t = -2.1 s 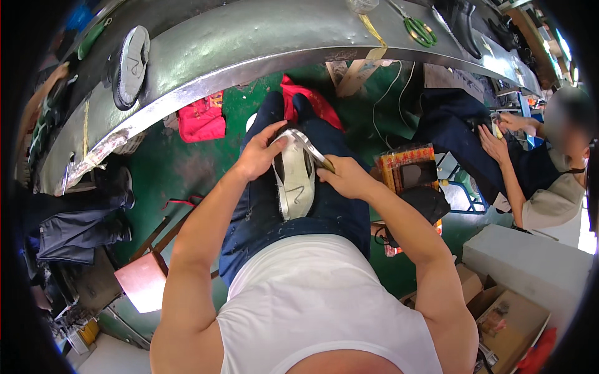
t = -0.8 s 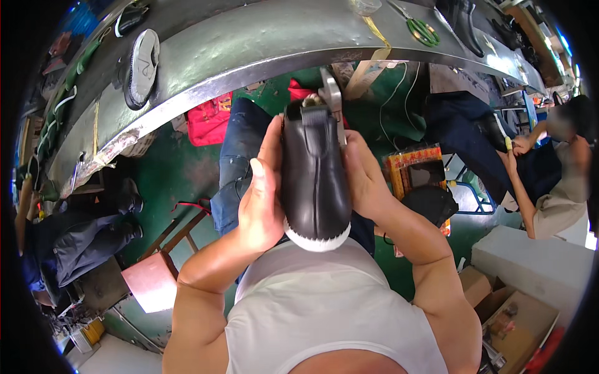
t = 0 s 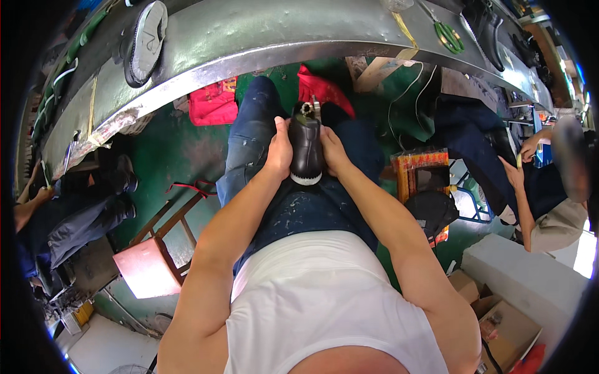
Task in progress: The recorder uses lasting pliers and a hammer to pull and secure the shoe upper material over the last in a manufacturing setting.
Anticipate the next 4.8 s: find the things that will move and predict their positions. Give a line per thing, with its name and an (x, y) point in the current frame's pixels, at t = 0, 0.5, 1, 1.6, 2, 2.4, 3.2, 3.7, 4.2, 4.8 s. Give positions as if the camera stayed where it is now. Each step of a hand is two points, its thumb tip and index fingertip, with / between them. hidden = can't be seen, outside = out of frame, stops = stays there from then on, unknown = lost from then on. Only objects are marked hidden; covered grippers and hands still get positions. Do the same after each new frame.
metal lasting pliers: (317, 114) (367, 147) (370, 179) (378, 185) (368, 187) (378, 207) (346, 120) (315, 121) (327, 120) (296, 9)
black shoe on olive last: (305, 145) (300, 156) (312, 158) (323, 162) (320, 167) (310, 168) (319, 141) (301, 146) (309, 142) (256, 22)
left hand: (276, 117)/(295, 120) (286, 123)/(303, 136) (309, 127)/(288, 124) (324, 136)/(299, 127) (324, 141)/(300, 135) (308, 130)/(288, 135) (291, 114)/(312, 122) (280, 127)/(299, 129) (288, 125)/(304, 127) (196, 24)/(245, 17)
right hand: (318, 128)/(308, 132) (356, 162)/(355, 157) (388, 193)/(387, 165) (398, 201)/(397, 169) (382, 198)/(385, 188) (387, 223)/(396, 215) (337, 126)/(328, 130) (315, 124)/(307, 134) (322, 121)/(317, 133) (284, 25)/(300, 8)

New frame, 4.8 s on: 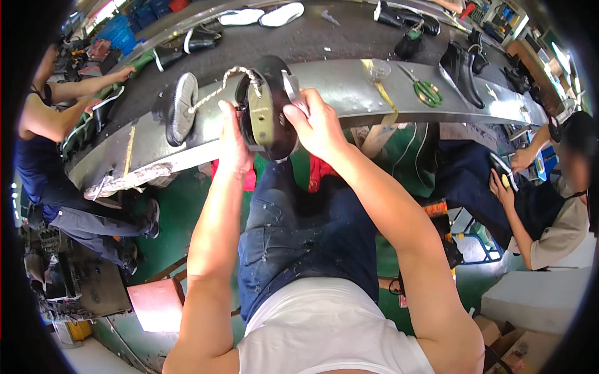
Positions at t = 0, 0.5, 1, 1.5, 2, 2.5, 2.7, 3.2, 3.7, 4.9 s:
metal lasting pliers: (294, 95) (321, 88) (339, 102) (335, 103) (348, 117) (378, 187) (406, 192) (375, 225) (331, 233) (350, 193)
black shoe on olive last: (266, 108) (235, 100) (261, 56) (299, 40) stops
black shoe on green last: (179, 109) (179, 109) (179, 109) (179, 109) (176, 111) (306, 207) (326, 222) (318, 224) (307, 234) (317, 233)
left hand: (223, 105)/(259, 100) (191, 108)/(211, 101) (242, 45)/(243, 46) (264, 68)/(250, 55) (178, 118)/(172, 129) (304, 234)/(280, 199) (331, 244)/(308, 216) (332, 189)/(332, 182) (301, 209)/(304, 185) (318, 200)/(310, 190)
right hand: (286, 110)/(298, 93) (318, 97)/(332, 97) (339, 99)/(346, 95) (342, 100)/(349, 98) (350, 131)/(361, 116) (381, 198)/(386, 190) (405, 206)/(413, 196) (366, 246)/(367, 237) (331, 254)/(326, 251) (340, 214)/(344, 222)

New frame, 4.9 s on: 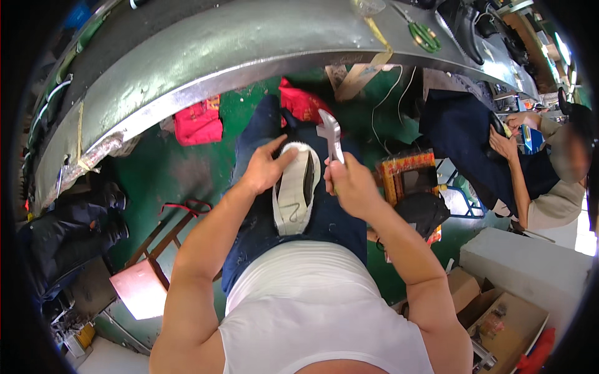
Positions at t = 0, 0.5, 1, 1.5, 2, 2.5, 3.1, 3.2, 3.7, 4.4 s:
metal lasting pliers: (333, 142) (340, 179) (326, 199) (319, 198) (312, 185) (329, 185) (331, 177) (336, 175) (318, 161) (322, 186)
black shoe on green last: (295, 187) (295, 186) (307, 180) (306, 179) (304, 181) (311, 174) stops
left hand: (294, 150)/(284, 138) (277, 191)/(277, 162) (301, 207)/(284, 169) (304, 208)/(282, 173) (281, 175)/(292, 172) (287, 166)/(287, 160) (302, 184)/(302, 157) (300, 181)/(300, 155) (308, 190)/(307, 161) (309, 217)/(286, 169)
right hand: (322, 168)/(326, 175) (338, 201)/(333, 194) (342, 219)/(339, 195) (332, 213)/(335, 203) (331, 201)/(338, 196) (341, 206)/(342, 192) (342, 188)/(345, 181) (346, 192)/(350, 190) (327, 173)/(334, 174) (330, 197)/(336, 204)

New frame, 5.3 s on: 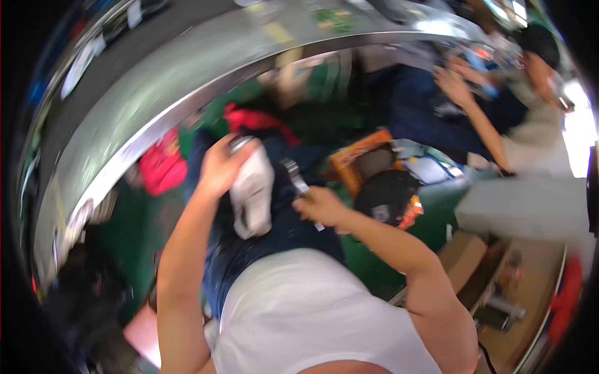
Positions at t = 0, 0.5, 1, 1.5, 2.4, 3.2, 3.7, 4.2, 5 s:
metal lasting pliers: (299, 184) (296, 186) (305, 189) (277, 202) (286, 201) (278, 194) (262, 162) (268, 180) (317, 210)
black shoe on green last: (252, 187) (175, 201) (255, 202) (259, 201) (255, 193) stops
left hand: (252, 148)/(244, 144) (133, 150)/(143, 135) (239, 211)/(235, 199) (251, 214)/(248, 210) (263, 214)/(237, 180) (253, 204)/(242, 172) (257, 200)/(255, 174) (261, 200)/(226, 176) (256, 198)/(230, 175)
right hand: (295, 203)/(301, 206) (288, 192)/(289, 201) (302, 208)/(301, 204) (300, 215)/(304, 206) (300, 205)/(292, 194) (279, 206)/(282, 212) (272, 173)/(287, 185) (277, 192)/(289, 195) (325, 226)/(335, 221)

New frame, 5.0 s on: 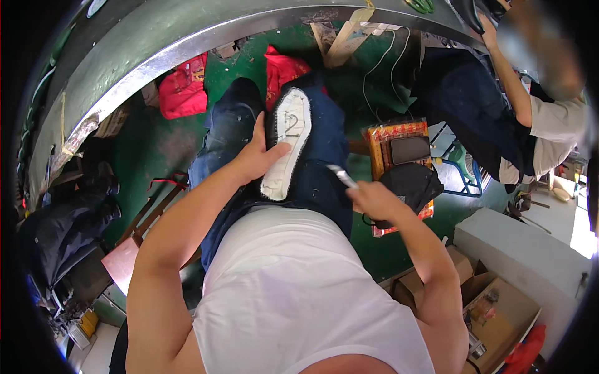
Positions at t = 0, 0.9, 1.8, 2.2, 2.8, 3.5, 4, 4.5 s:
metal lasting pliers: (344, 178) (322, 118) (313, 173) (307, 183) (303, 175) (303, 11) (308, 11) (296, 10)
black shoe on green last: (285, 143) (291, 143) (231, 46) (226, 32) (187, 8) outside outside outside
left hand: (288, 146)/(264, 115) (288, 165)/(269, 129) (191, 46)/(226, 31) (189, 36)/(224, 22) (168, 14)/(158, 6) outside outside outside
right hand: (347, 197)/(357, 195) (324, 126)/(330, 145) (319, 185)/(333, 176) (317, 196)/(329, 183) (311, 183)/(322, 173) (318, 19)/outside (321, 11)/outside (321, 16)/outside

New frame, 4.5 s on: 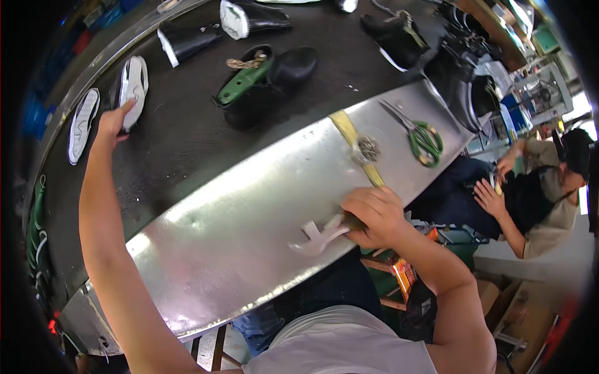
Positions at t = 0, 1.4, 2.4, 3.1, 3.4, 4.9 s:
metal lasting pliers: (326, 236) (357, 317) (360, 321) (344, 310) (348, 310) (341, 318)
black shoe with white insole: (130, 91) (331, 323) (335, 326) (327, 325) (330, 320) (332, 308)
left hand: (132, 99)/(123, 114) (328, 308)/(322, 285) (332, 316)/(323, 293) (318, 311)/(318, 290) (325, 303)/(315, 283) (318, 323)/(314, 303)
right hand: (349, 228)/(346, 204) (366, 335)/(361, 327) (368, 337)/(360, 331) (353, 323)/(354, 317) (358, 323)/(360, 317) (368, 321)/(369, 317)

